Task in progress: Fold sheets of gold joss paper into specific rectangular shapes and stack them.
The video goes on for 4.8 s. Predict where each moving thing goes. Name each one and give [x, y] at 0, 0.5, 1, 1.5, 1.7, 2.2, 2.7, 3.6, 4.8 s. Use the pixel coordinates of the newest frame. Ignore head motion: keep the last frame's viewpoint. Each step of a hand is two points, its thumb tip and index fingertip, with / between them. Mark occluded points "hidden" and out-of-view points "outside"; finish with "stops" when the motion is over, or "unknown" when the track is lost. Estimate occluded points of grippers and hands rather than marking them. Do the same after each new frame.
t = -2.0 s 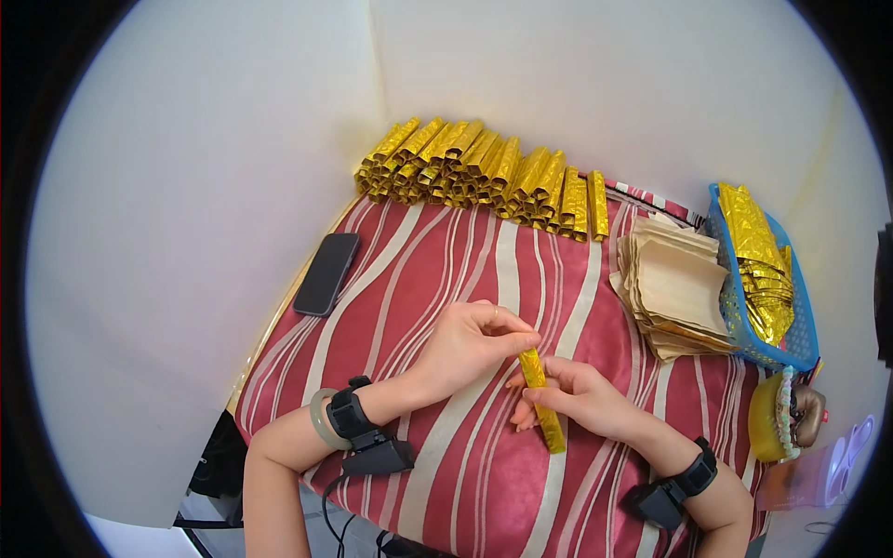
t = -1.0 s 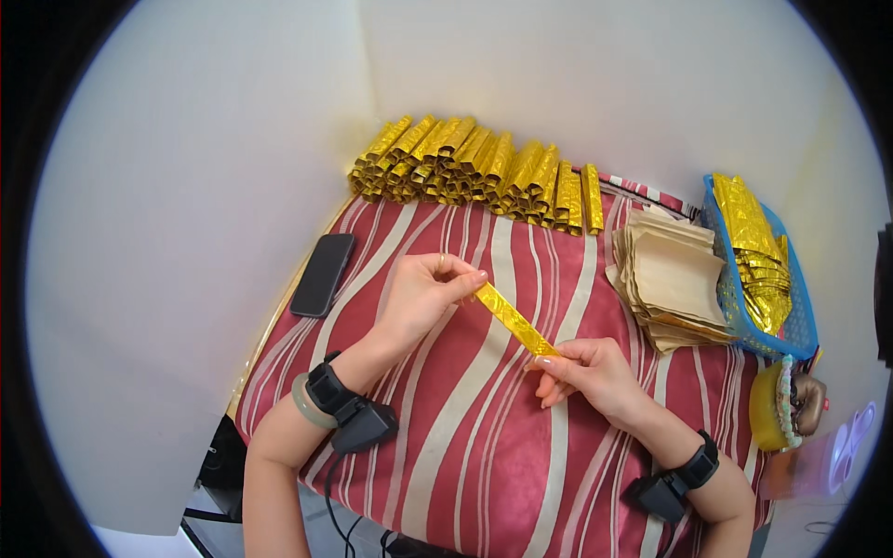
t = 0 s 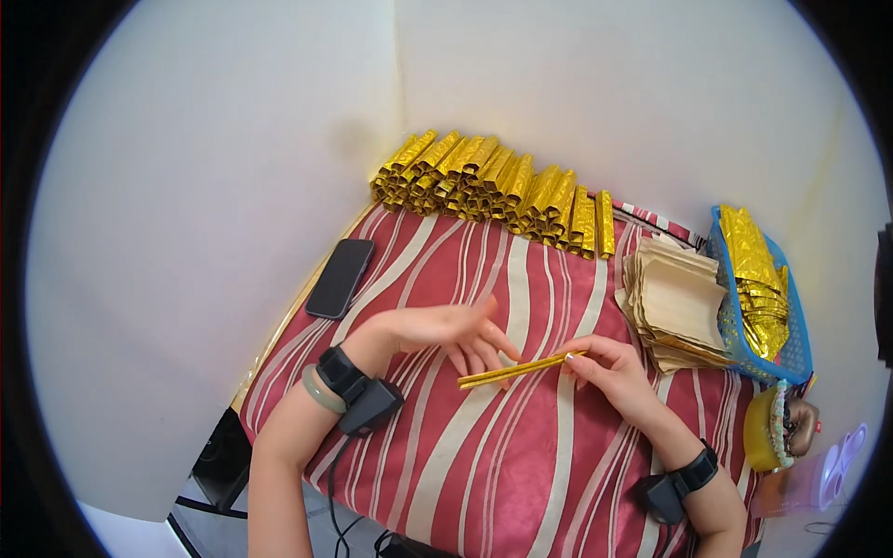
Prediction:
folded gold joss paper tube: [519, 370] [525, 404] [521, 423] [518, 436] [520, 440] [522, 443] [516, 442] [492, 426] [548, 289]
left hand: [498, 314]/[515, 369] [524, 401]/[542, 378] [528, 379]/[537, 363] [526, 380]/[530, 381] [530, 384]/[532, 385] [528, 389]/[532, 389] [532, 389]/[528, 390] [537, 385]/[533, 377] [481, 271]/[481, 265]
right hand: [571, 359]/[557, 350] [565, 367]/[559, 339] [557, 379]/[551, 367] [555, 385]/[545, 376] [555, 386]/[545, 377] [554, 388]/[543, 380] [552, 392]/[541, 381] [545, 398]/[540, 390] [616, 327]/[607, 321]

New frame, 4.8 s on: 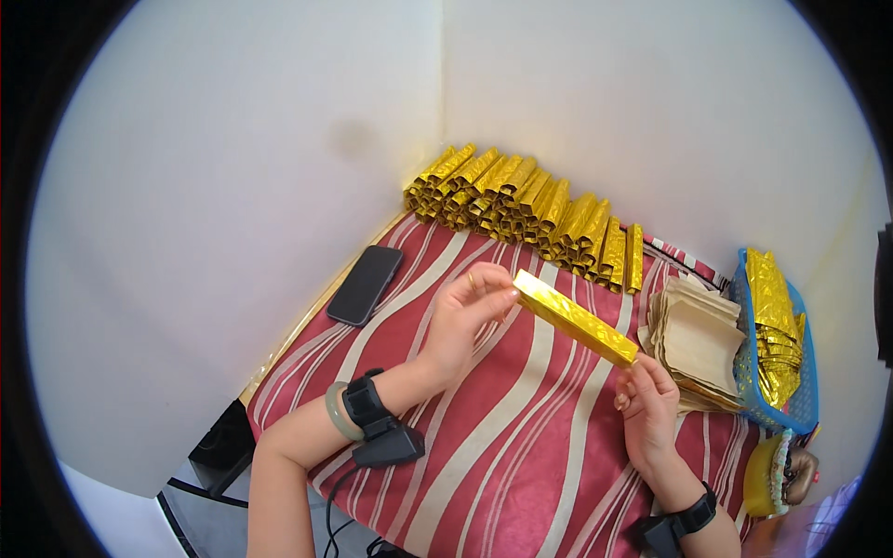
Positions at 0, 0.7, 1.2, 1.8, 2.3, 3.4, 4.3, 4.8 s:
folded gold joss paper tube: [576, 319] [524, 486] [513, 474] [497, 471] [497, 469] [498, 457] [569, 404] [580, 406]
left hand: [513, 295]/[513, 290] [543, 436]/[548, 434] [554, 424]/[556, 427] [558, 429]/[554, 431] [561, 425]/[556, 426] [563, 413]/[555, 416] [571, 427]/[572, 392] [566, 431]/[591, 371]
right hand: [637, 363]/[628, 356] [561, 438]/[561, 428] [570, 441]/[569, 435] unknown

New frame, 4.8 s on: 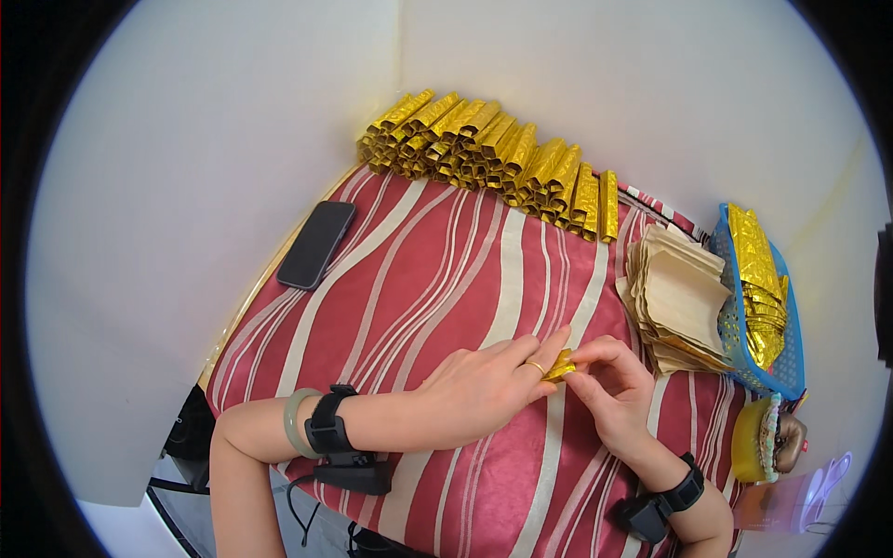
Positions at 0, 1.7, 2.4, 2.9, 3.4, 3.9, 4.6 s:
folded gold joss paper tube: [557, 367] [559, 363] [531, 364] [533, 366] [535, 366] [531, 368] [526, 369]
left hand: [543, 396]/[567, 328] [544, 391]/[571, 327] [523, 381]/[577, 335] [536, 388]/[574, 338] [540, 391]/[576, 339] [533, 388]/[574, 350] [542, 387]/[564, 367]

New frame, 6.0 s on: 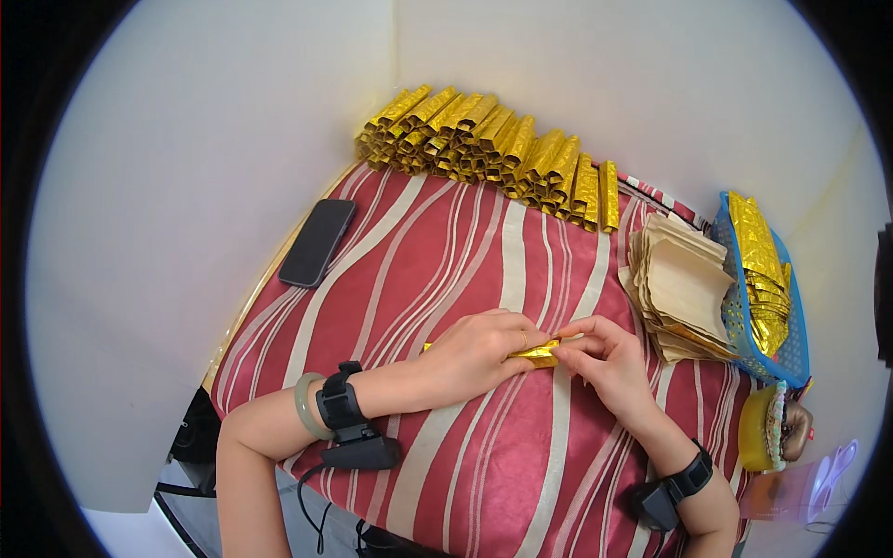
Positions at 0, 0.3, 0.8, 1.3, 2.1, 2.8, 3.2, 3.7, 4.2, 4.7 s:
folded gold joss paper tube: [527, 354] [539, 350] [541, 345] [494, 347] [500, 340] [549, 260] [609, 186] [616, 188] [619, 194] [619, 194]
left hand: [532, 371]/[549, 340] [536, 369]/[550, 323] [537, 367]/[554, 323] [499, 287]/[503, 274] [486, 349]/[503, 324] [478, 257]/[493, 274] [484, 264]/[499, 278] [486, 269]/[500, 281] [480, 270]/[493, 281] [474, 270]/[487, 280]
right hand: [558, 352]/[557, 335] [566, 340]/[566, 330] [599, 320]/[590, 310] [579, 338]/[573, 307] [545, 360]/[539, 323] [591, 301]/[573, 297] [622, 203]/[623, 204] [581, 219]/[612, 205] [685, 274]/[683, 264] [681, 309]/[690, 310]

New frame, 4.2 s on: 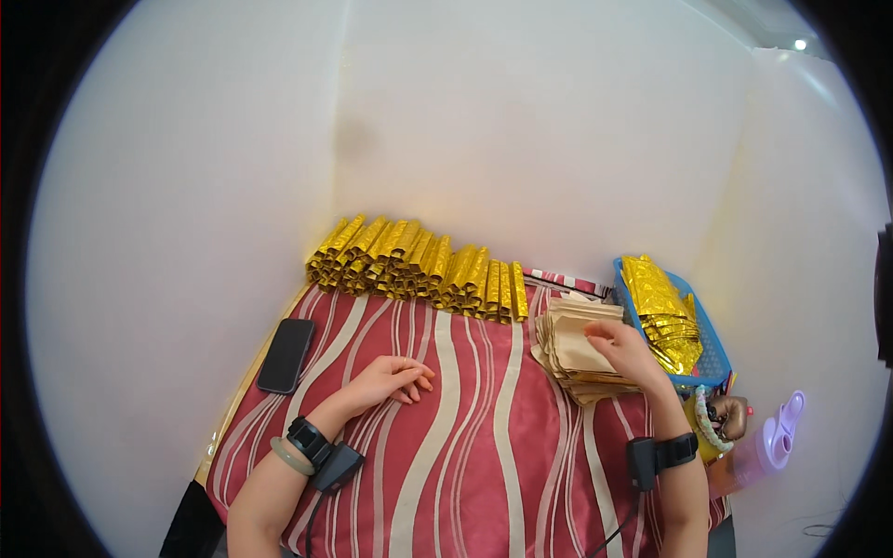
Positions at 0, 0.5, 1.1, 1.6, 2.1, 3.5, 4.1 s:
tan-backed gold joss paper sheet: [580, 342] [588, 340] [589, 351] [581, 321] [507, 390] [478, 395] [477, 395]
left hand: [421, 369]/[432, 376] [416, 370]/[428, 376] [412, 371]/[424, 377] [416, 369]/[427, 374] [473, 446]/[484, 403] [448, 436]/[441, 425] [445, 421]/[443, 410]
right hand: [587, 336]/[586, 328] [591, 363]/[601, 361] [549, 390]/[565, 376] [553, 364]/[552, 355] [477, 470]/[460, 429] [511, 425]/[513, 418] [512, 415]/[510, 394]

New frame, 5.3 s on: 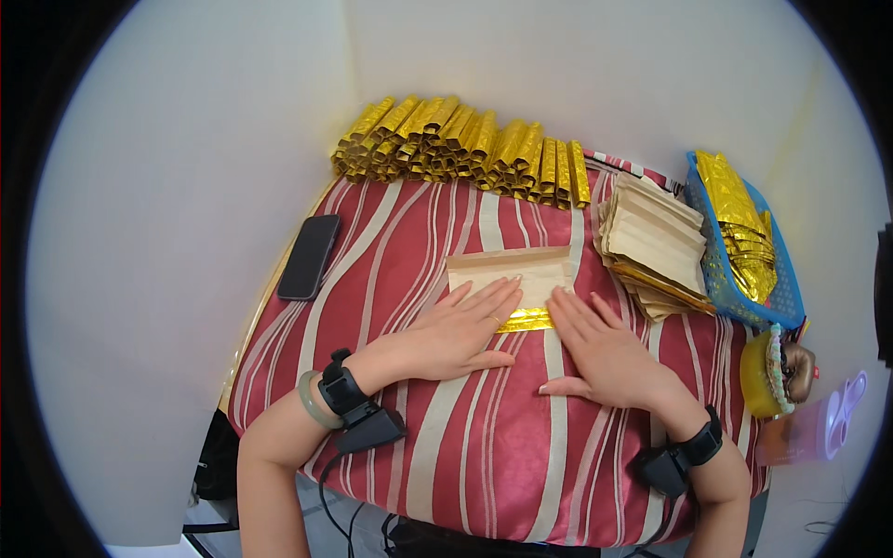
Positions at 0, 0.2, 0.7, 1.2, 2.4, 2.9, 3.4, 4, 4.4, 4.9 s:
tan-backed gold joss paper sheet: [511, 290] [513, 288] [519, 282] [531, 299] [511, 326] [516, 315] stops

